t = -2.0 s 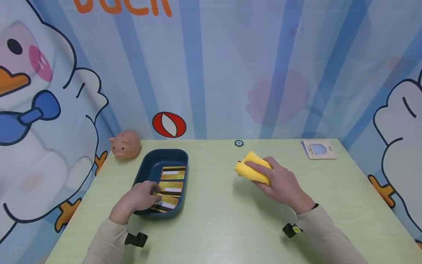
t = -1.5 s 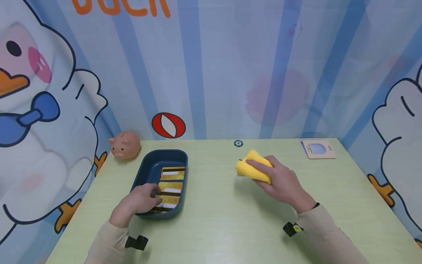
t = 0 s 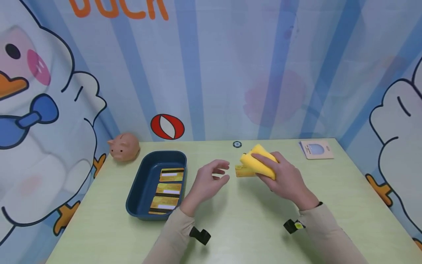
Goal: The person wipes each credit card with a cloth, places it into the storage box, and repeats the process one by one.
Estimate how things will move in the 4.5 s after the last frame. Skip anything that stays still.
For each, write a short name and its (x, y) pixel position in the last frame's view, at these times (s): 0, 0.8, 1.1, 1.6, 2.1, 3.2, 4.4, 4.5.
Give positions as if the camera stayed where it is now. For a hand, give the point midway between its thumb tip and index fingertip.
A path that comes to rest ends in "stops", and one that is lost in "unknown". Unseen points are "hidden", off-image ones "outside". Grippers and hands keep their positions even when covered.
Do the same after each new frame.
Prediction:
yellow cloth: (258, 162) (258, 161) (258, 161) (257, 161) (256, 161) (253, 160) (232, 167) (232, 167)
gold credit card: (245, 171) (245, 171) (245, 171) (245, 172) (243, 175) (234, 174) hidden hidden
left hand: (228, 167) (234, 166) (237, 165) (237, 164) (235, 170) (228, 170) (225, 164) (225, 164)
right hand: (252, 163) (251, 162) (251, 162) (250, 162) (248, 162) (246, 162) (228, 170) (227, 170)

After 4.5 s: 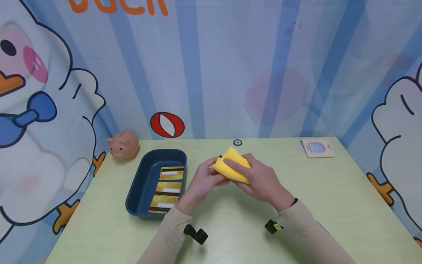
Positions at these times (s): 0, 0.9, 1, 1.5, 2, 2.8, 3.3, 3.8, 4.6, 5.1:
yellow cloth: (232, 166) (233, 168) (233, 168) (240, 167) (246, 166) (252, 164) (255, 161) (255, 160) (252, 158) (246, 158)
gold credit card: hidden hidden (218, 168) (221, 168) (222, 167) (220, 167) (224, 169) stops
left hand: (226, 162) (220, 162) (220, 162) (216, 160) (214, 158) (211, 159) (217, 164) (218, 166) (222, 167) (220, 163)
right hand: (227, 169) (230, 170) (231, 170) (237, 169) (242, 168) (246, 165) (249, 162) (249, 161) (246, 160) (241, 159)

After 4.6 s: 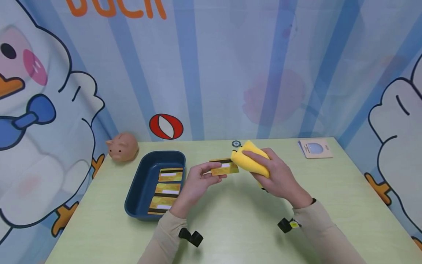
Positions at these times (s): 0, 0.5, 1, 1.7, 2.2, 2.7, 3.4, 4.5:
yellow cloth: (251, 159) (245, 159) (231, 163) (227, 168) (227, 167) (232, 167) (244, 167) (273, 168)
gold credit card: (224, 166) (225, 168) hidden hidden hidden (217, 166) (218, 168) (177, 172)
left hand: (220, 168) (219, 163) (223, 164) (225, 164) (223, 163) (220, 163) (213, 162) (174, 164)
right hand: (245, 160) (239, 160) (229, 165) (223, 172) (224, 169) (229, 170) (241, 169) (266, 167)

